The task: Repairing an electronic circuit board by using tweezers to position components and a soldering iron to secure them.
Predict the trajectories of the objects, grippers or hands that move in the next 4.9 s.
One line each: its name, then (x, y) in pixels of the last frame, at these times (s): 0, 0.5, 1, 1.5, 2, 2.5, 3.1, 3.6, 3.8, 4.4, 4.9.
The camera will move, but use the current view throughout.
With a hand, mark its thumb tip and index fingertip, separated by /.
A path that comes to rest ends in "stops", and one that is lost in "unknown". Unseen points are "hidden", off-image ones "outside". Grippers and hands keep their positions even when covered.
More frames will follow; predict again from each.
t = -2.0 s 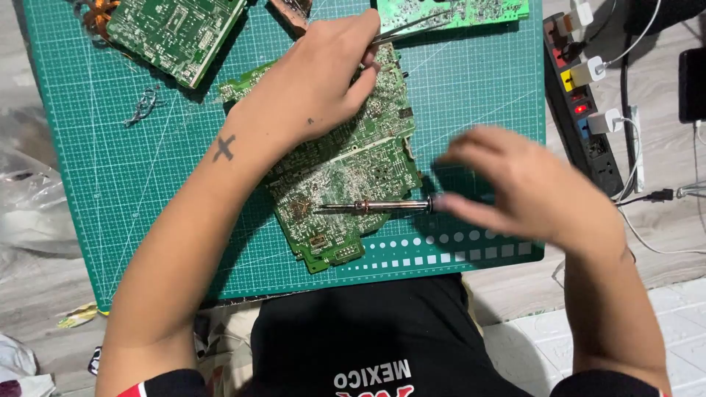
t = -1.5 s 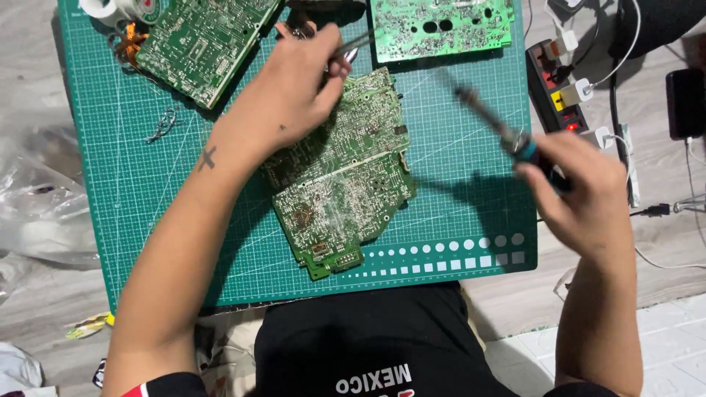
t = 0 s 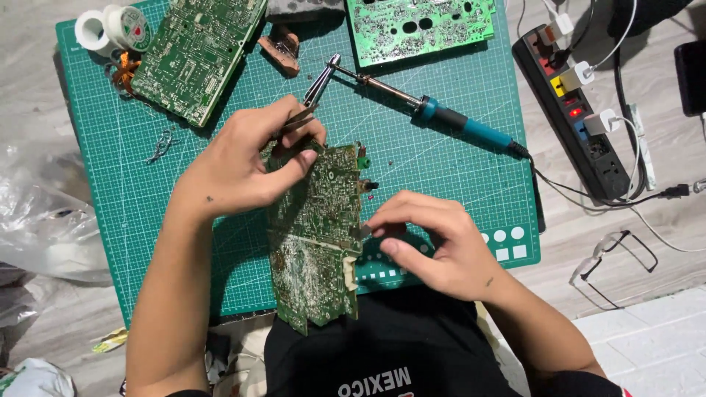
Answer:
metal tweezers: (296, 118) (303, 123) (334, 101) (338, 87) (336, 83) (343, 78) (306, 148) (288, 172) (281, 177) (219, 223) (197, 237)
green circuit board with white stripe: (316, 226) (319, 221) (314, 206) (312, 202) (307, 202) (307, 199) (301, 199) stops
small dark component: hidden hidden (379, 188) (372, 183) (363, 185) (346, 197) (358, 206) (319, 214) (304, 217) (287, 231) (276, 239)
left hand: (311, 151)/(306, 150) (311, 149)/(289, 150) (351, 151)/(304, 132) (362, 152)/(310, 122) (361, 153)/(312, 113) (366, 149)/(321, 104) (322, 200)/(288, 199) (309, 219)/(263, 214) (291, 218)/(263, 214) (251, 245)/(241, 241) (248, 266)/(212, 260)
right hand: (380, 241)/(368, 227) (375, 218)/(381, 229) (380, 187)/(383, 194) (375, 184)/(376, 186) (366, 187)/(368, 186) (349, 197)/(350, 204) (362, 209)/(358, 210) (326, 213)/(328, 209) (313, 213)/(315, 209) (287, 231)/(289, 229) (280, 239)/(276, 238)

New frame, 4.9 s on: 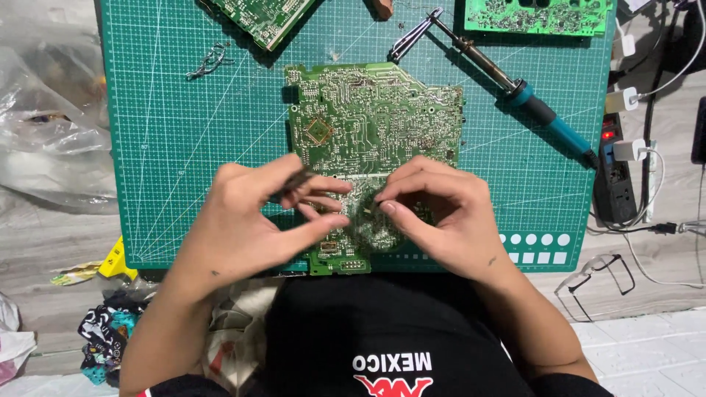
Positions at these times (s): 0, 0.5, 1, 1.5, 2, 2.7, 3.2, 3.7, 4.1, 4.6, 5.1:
metal tweezers: (293, 182) (333, 200) (354, 212) (335, 220) (326, 204) (337, 209) (330, 189) (292, 150) (221, 126) (228, 122) (214, 121)
small dark component: (376, 202) (375, 205) (385, 200) (381, 215) (377, 222) (378, 221) (379, 227) (377, 219) (376, 213) (382, 210) (366, 194)
tiny copper-colored piece: hidden hidden hidden hidden hidden hidden hidden (360, 200) (276, 153) (273, 160) (275, 151)
left hand: (346, 227)/(308, 212) (363, 209)/(353, 197) (358, 202)/(357, 199) (367, 225)/(366, 208) (366, 223)/(344, 227) (373, 222)/(365, 215) (373, 223)/(319, 225) (354, 201)/(300, 207) (267, 152)/(226, 169) (268, 159)/(226, 162) (245, 150)/(211, 163)
right hand: (381, 203)/(377, 201) (380, 210)/(382, 203) (390, 204)/(394, 196) (386, 220)/(388, 212) (388, 230)/(390, 220) (380, 225)/(384, 214) (379, 232)/(387, 225) (357, 276)/(354, 260) (383, 220)/(376, 215) (386, 217)/(386, 208) (374, 202)/(373, 196)

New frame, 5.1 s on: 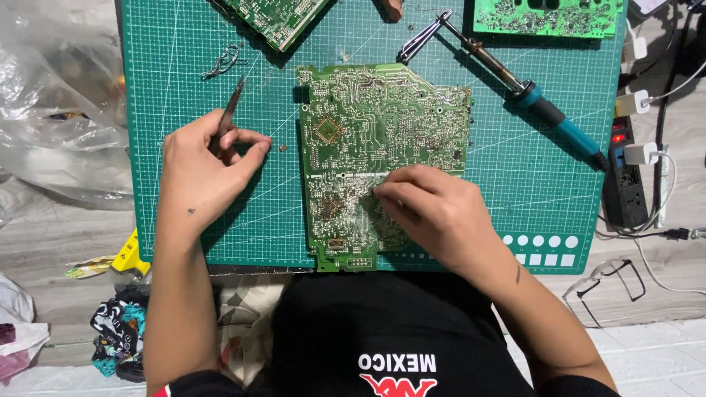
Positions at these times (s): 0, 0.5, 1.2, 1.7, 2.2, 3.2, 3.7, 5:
metal tweezers: (228, 117) (314, 191) (421, 222) (505, 175) (540, 163) (479, 218) (462, 209) outside
small dark component: (374, 191) (385, 195) hidden hidden hidden (429, 220) (427, 199) (386, 115)
left hand: (257, 146)/(225, 158) (321, 196)/(313, 217) (410, 238)/(409, 232) (394, 220)/(406, 195) (365, 195)/(357, 203) (423, 233)/(425, 215) (424, 206)/(426, 202) (379, 123)/(389, 103)
right hand: (382, 199)/(381, 193) (406, 206)/(394, 193) (423, 236)/(419, 214) (493, 183)/(482, 171) (545, 171)/(545, 173) (440, 238)/(472, 216) (455, 238)/(443, 233) outside

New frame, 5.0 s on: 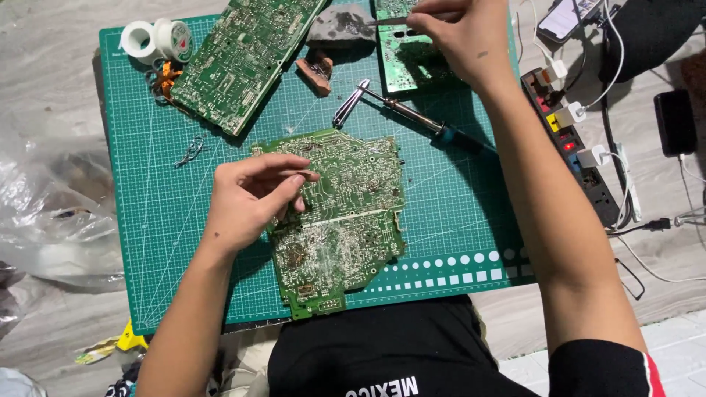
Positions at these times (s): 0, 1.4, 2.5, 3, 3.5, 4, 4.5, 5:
metal tweezers: (406, 20) (388, 68) (387, 192) (389, 193) (390, 195) (388, 198) (393, 202) (393, 204)
small dark component: (310, 173) (311, 166) (344, 196) (346, 199) (345, 198) (345, 201) stops
left hand: (305, 180)/(311, 163) (307, 172)/(320, 165) (337, 198)/(352, 197) (339, 201)/(352, 203) (339, 200)/(354, 204) (337, 201)/(350, 207) (340, 201)/(352, 205) (341, 207)/(354, 208)
right hand: (406, 18)/(412, 12) (387, 71)/(393, 71) (390, 192)/(391, 192) (393, 192)/(396, 191) (392, 199)/(395, 192) (394, 197)/(395, 196) (397, 209)/(401, 202) (396, 211)/(399, 200)

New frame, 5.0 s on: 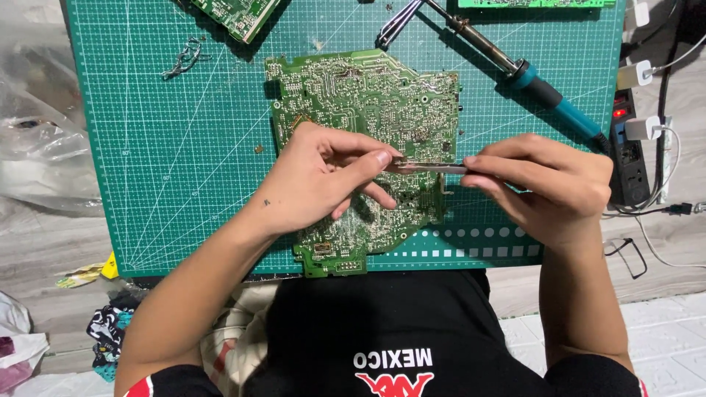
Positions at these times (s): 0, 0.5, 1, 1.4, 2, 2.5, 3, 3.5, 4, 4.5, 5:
metal tweezers: (459, 168) (467, 166) (476, 167) (460, 164) (466, 165) (455, 209) (416, 209) (411, 210) (408, 213) (410, 210) (417, 210)
small dark component: (398, 160) (403, 167) (402, 170) (400, 160) (406, 151) (401, 190) (378, 196) stops
left hand: (391, 163)/(405, 167) (395, 165)/(410, 165) (390, 167)/(408, 166) (391, 162)/(409, 160) (376, 144)/(412, 149) (338, 213)/(397, 188) (333, 246)/(371, 193) (327, 246)/(368, 193) (325, 243)/(369, 189) (328, 241)/(368, 188) (323, 245)/(368, 192)
right hand: (461, 177)/(467, 163) (472, 170)/(477, 159) (487, 170)/(498, 153) (471, 170)/(479, 159) (482, 152)/(483, 163) (474, 210)/(472, 206) (433, 213)/(429, 213) (432, 216)/(425, 217) (429, 216)/(419, 219) (432, 213)/(422, 215) (436, 213)/(428, 213)

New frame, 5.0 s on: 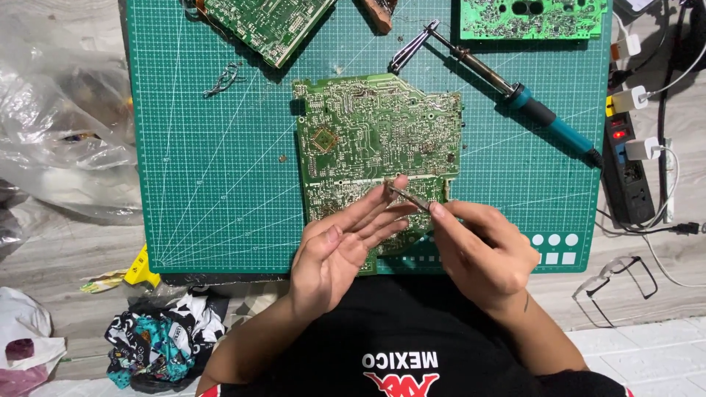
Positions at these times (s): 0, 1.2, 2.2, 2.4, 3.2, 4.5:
metal tweezers: (425, 205) (419, 207) (419, 208) (423, 211) (420, 220) (433, 234)
small dark component: (389, 187) (387, 192) (381, 192) (382, 192) (369, 202) (388, 229)
left hand: (343, 230)/(382, 188) (365, 237)/(384, 192) (350, 233)/(381, 190) (349, 232)/(381, 191) (362, 226)/(378, 196) (375, 232)/(393, 222)
right hand: (442, 209)/(435, 207) (442, 209)/(430, 209) (439, 212)/(426, 213) (439, 215)/(429, 217) (430, 221)/(423, 226) (439, 236)/(437, 225)

